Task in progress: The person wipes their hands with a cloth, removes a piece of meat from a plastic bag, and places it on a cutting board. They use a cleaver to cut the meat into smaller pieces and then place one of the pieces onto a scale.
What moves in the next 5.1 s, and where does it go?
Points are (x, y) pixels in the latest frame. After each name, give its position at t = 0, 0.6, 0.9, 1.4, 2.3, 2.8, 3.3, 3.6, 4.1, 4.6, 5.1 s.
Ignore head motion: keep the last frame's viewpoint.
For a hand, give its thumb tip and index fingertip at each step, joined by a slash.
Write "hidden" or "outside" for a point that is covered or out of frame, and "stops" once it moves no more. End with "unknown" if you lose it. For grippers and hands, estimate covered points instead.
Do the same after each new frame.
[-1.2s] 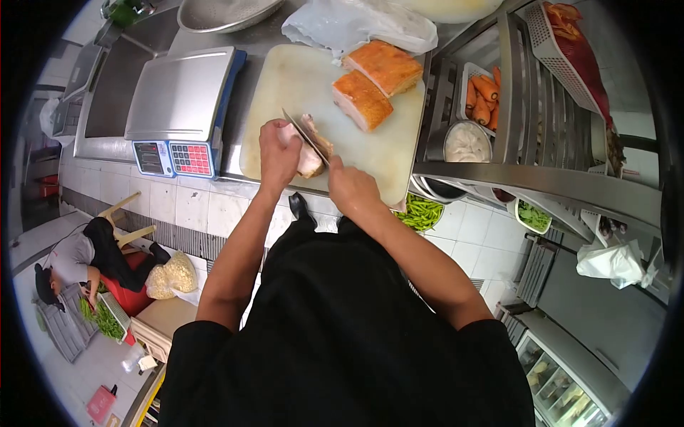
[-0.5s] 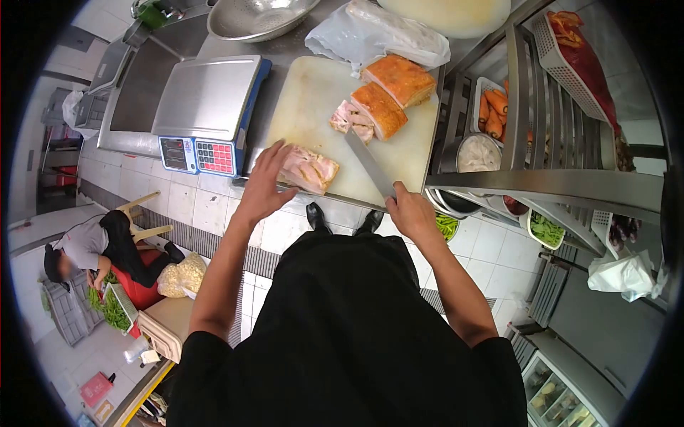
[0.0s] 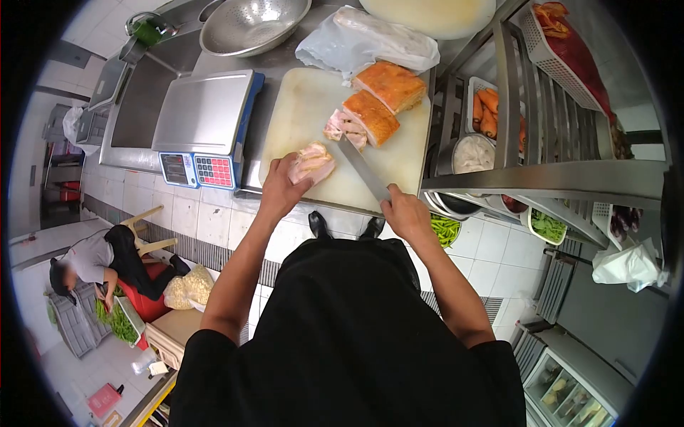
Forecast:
steel cleaver: (366, 172) (350, 171) (343, 167) (332, 156) (346, 177) (350, 172) (357, 188) (357, 191) (366, 183) (351, 177) (359, 175)
small pork belly block: (311, 165) (313, 166) (312, 165) (319, 167) (315, 175) (314, 169) (321, 166) (296, 167) (320, 166) (318, 166) (315, 171)
left hand: (311, 183)/(295, 155) (317, 165)/(315, 150) (318, 167)/(315, 151) (327, 172)/(322, 156) (324, 142)/(318, 121) (320, 187)/(310, 153) (322, 184)/(315, 151) (368, 122)/(373, 103) (317, 184)/(313, 152) (316, 186)/(309, 152) (313, 188)/(307, 155)
right hand: (387, 202)/(392, 194) (378, 202)/(384, 192) (369, 192)/(373, 183) (362, 187)/(364, 182) (369, 197)/(370, 190) (376, 203)/(383, 198) (382, 219)/(388, 215) (381, 219)/(386, 216) (391, 209)/(399, 202) (373, 209)/(381, 206) (384, 205)/(386, 203)

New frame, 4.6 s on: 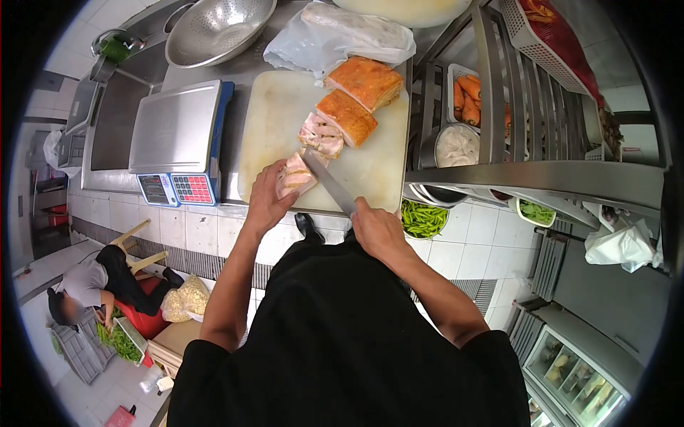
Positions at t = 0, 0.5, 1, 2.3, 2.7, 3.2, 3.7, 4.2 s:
steel cleaver: (330, 184) (338, 180) (360, 170) (392, 182) (403, 186) (409, 193) (395, 176) (398, 193)
small pork belly block: (295, 176) (292, 181) (208, 149) (167, 134) (167, 134) (167, 134) (174, 127) (254, 119)
pork trimmings: (321, 135) (321, 135) (321, 135) (328, 161) (291, 110) (278, 87) (272, 84) (272, 84)
left hand: (295, 195)/(284, 161) (292, 198)/(283, 165) (213, 161)/(191, 142) (318, 179)/(327, 149) (291, 125)/(283, 111) (262, 84)/(247, 68) (172, 116)/(172, 108) (232, 114)/(254, 104)
right hand: (355, 214)/(363, 210) (366, 209)/(368, 206) (371, 205)/(379, 197) (398, 214)/(402, 208) (408, 219)/(410, 217) (411, 227)/(413, 223) (404, 212)/(407, 208) (404, 228)/(411, 223)

